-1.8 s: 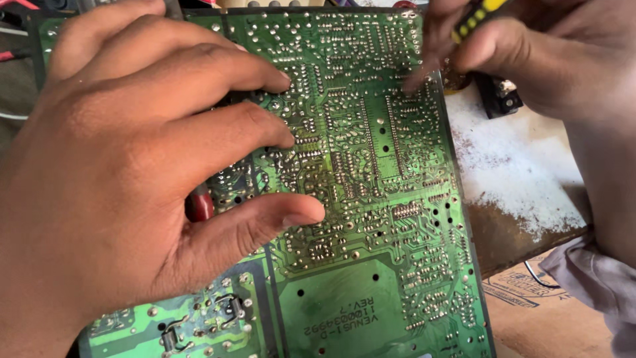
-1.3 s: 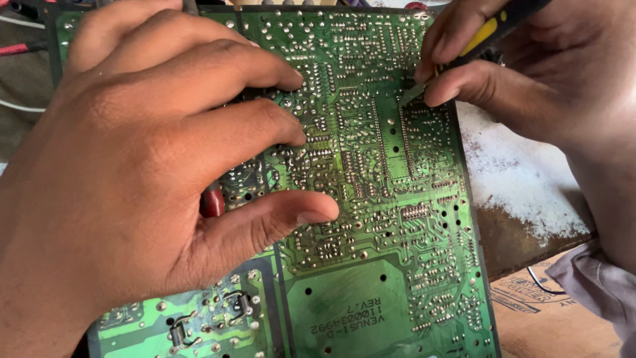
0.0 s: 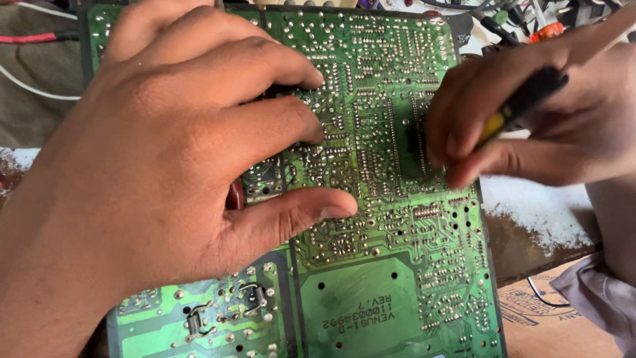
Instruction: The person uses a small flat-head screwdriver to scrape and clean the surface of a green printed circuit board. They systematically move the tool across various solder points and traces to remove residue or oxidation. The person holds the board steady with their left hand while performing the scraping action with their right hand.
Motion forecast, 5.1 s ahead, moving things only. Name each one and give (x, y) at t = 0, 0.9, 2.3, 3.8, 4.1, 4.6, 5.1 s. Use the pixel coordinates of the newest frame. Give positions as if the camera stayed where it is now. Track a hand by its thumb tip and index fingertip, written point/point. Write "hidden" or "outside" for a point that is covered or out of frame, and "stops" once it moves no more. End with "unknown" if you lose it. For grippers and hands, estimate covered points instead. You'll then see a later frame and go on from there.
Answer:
green printed circuit board: (295, 216) (287, 216) (289, 218) (312, 243) (312, 249) (305, 231) (300, 224)
black and yellow flat-tipped scraper tool: (507, 115) (539, 19) (521, 104) (489, 113) (487, 95) (563, 11) (484, 54)
paintbrush with red handle: (219, 55) (203, 40) (212, 43) (190, 27) (203, 25) (172, 18) (151, 12)
left hand: (341, 219)/(295, 142) (336, 219)/(285, 141) (341, 216)/(291, 146) (336, 235)/(309, 160) (339, 246)/(312, 168) (310, 174)/(289, 153) (298, 163)/(283, 140)
right hand: (463, 169)/(470, 134) (465, 68)/(487, 40) (470, 152)/(471, 127) (455, 191)/(457, 163) (449, 166)/(451, 133) (509, 57)/(488, 57) (458, 81)/(443, 91)

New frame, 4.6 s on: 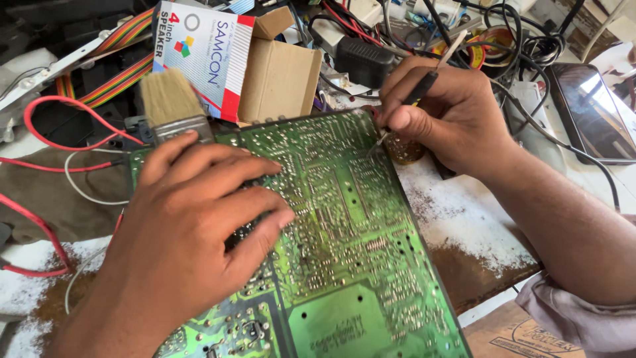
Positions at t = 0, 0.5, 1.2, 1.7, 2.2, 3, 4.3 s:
green printed circuit board: (284, 259) (281, 254) (278, 257) (280, 255) (276, 264) (276, 258) (257, 256)
black and yellow flat-tipped scraper tool: (417, 92) (391, 119) (389, 131) (402, 119) (385, 141) (377, 206) (333, 209)
paintbrush with red handle: (189, 147) (178, 147) (175, 142) (173, 140) (167, 151) (166, 140) (159, 132)
left hand: (281, 219)/(267, 208) (273, 213)/(263, 200) (273, 213)/(263, 200) (274, 215)/(262, 199) (267, 219)/(256, 203) (267, 215)/(260, 196) (250, 223)/(249, 205)
right hand: (393, 124)/(390, 123) (377, 140)/(376, 146) (373, 159)/(373, 159) (390, 144)/(381, 141) (361, 169)/(356, 154) (361, 226)/(340, 223) (373, 227)/(293, 238)

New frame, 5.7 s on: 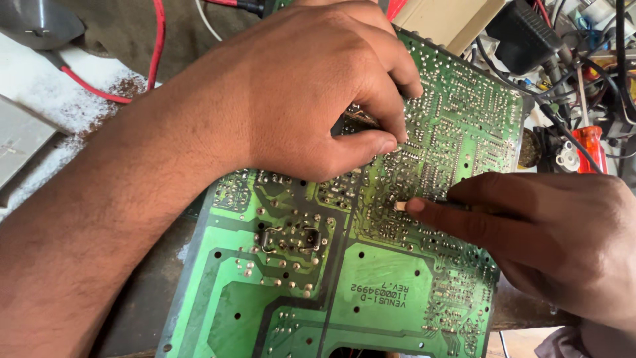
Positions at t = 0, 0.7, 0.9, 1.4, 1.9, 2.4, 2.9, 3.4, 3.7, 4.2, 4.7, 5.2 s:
green printed circuit board: (357, 207) (360, 204) (366, 202) (371, 198) (371, 201) (370, 205) (364, 212) (365, 214) (397, 200) (387, 203) (391, 206) (383, 202)
black and yellow flat-tipped scraper tool: (467, 207) (460, 210) (469, 197) (475, 177) (466, 172) (456, 173) (451, 188) (474, 193) (511, 176) (492, 197) (490, 198) (493, 209)
left hand: (381, 147)/(386, 139) (381, 144)/(385, 134) (385, 147)/(389, 134) (390, 146)/(393, 134) (384, 137)/(400, 131) (384, 137)/(388, 135) (389, 146)/(392, 138) (388, 146)/(384, 139) (400, 128)/(379, 142) (402, 132)/(380, 148) (402, 133)/(378, 150) (396, 122)/(380, 141)
right hand: (477, 225)/(409, 203) (470, 249)/(409, 199) (467, 201)/(425, 178) (456, 205)/(431, 186) (441, 192)/(422, 183) (432, 191)/(417, 187) (428, 220)/(413, 202) (460, 213)/(433, 203) (482, 195)/(461, 183) (469, 224)/(442, 199) (468, 219)/(436, 192) (483, 249)/(448, 204)

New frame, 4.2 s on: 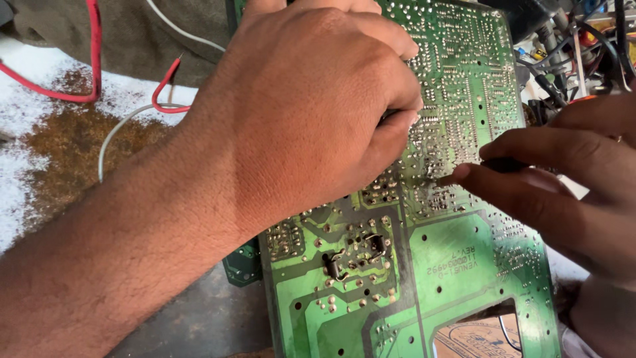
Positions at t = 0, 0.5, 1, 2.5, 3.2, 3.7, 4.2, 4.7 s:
green printed circuit board: (402, 192) (406, 195) (401, 193) (399, 188) (383, 191) (382, 189) (378, 188) (379, 184)
black and yellow flat-tipped scraper tool: (505, 166) (502, 168) (500, 176) (550, 128) (493, 138) (475, 158) (486, 131) hidden
left hand: (411, 110)/(385, 131) (411, 110)/(382, 132) (404, 98)/(385, 122) (397, 117)/(367, 126) (393, 105)/(388, 113) (386, 107)/(363, 117) (393, 112)/(385, 106) (370, 57)/(397, 56)
right hand: (479, 196)/(454, 176) (477, 191)/(447, 169) (490, 216)/(455, 178) (520, 131)/(522, 117) (432, 209)/(420, 177) (426, 186)/(427, 169) (438, 171)/(458, 155) (535, 34)/(545, 48)

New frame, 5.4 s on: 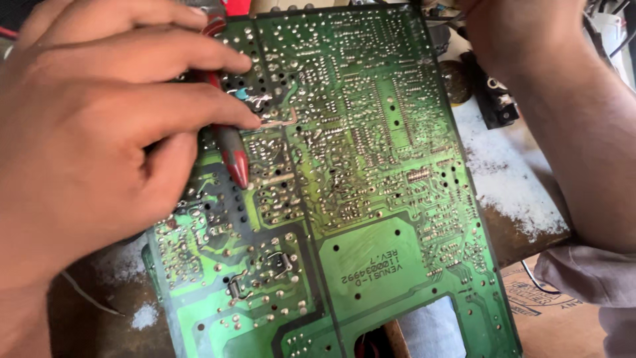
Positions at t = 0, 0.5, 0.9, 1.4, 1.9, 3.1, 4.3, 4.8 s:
green printed circuit board: (312, 201) (338, 189) (338, 189) (338, 189) (338, 189) (325, 199) (325, 198) (331, 198)
black and yellow flat-tipped scraper tool: hidden hidden (392, 177) (370, 193) (447, 196) (248, 79) (257, 93) (309, 74)
paintbrush with red handle: (204, 35) (145, 26) (321, 188) (302, 177) (351, 184) (493, 41) (450, 54) (520, 31)
left hand: (192, 109)/(237, 108) (269, 118)/(280, 66) (427, 207)/(436, 147) (414, 284)/(478, 228) (449, 319)/(538, 263) (255, 102)/(302, 93) (272, 120)/(307, 123) (334, 154)/(326, 150)
right hand: outside/(487, 4) outside/(462, 9) (373, 144)/(359, 107) (350, 199)/(317, 65) (426, 199)/outside (511, 46)/(493, 41) (478, 79)/(443, 59) outside

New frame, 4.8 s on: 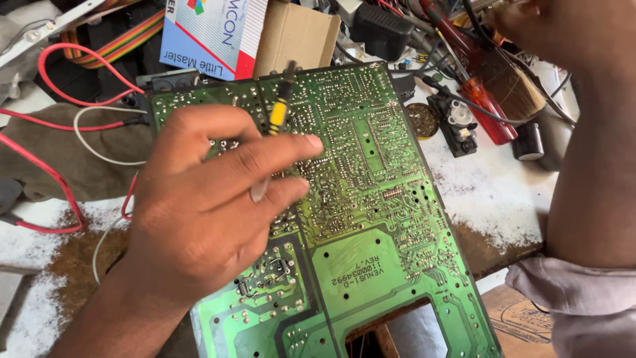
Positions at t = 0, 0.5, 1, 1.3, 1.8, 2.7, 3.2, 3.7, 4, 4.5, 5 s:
green printed circuit board: (305, 213) (305, 213) (291, 227) (271, 222) (278, 202) (277, 181) stops
black and yellow flat-tipped scraper tool: (275, 124) (350, 133) outside outside (470, 0) (429, 49) (424, 54) (410, 65) (418, 60) (428, 52) (429, 54)
left hand: (300, 178)/(293, 175) (329, 222)/(348, 172) (411, 310)/(435, 267) (365, 300)/(394, 277) (340, 239)/(368, 202) (342, 211)/(372, 163) (346, 214)/(371, 160) (344, 217)/(371, 159) (344, 215)/(372, 160) (344, 215)/(373, 161) (346, 220)/(374, 160)
right hand: (494, 20)/(502, 6) (368, 124)/(344, 104) (464, 1)/outside outside (460, 17)/outside (427, 50)/(424, 40) (420, 52)/(417, 45) (407, 63)/(402, 60) (418, 58)/(415, 55) (423, 55)/(422, 45) (420, 61)/(420, 55)

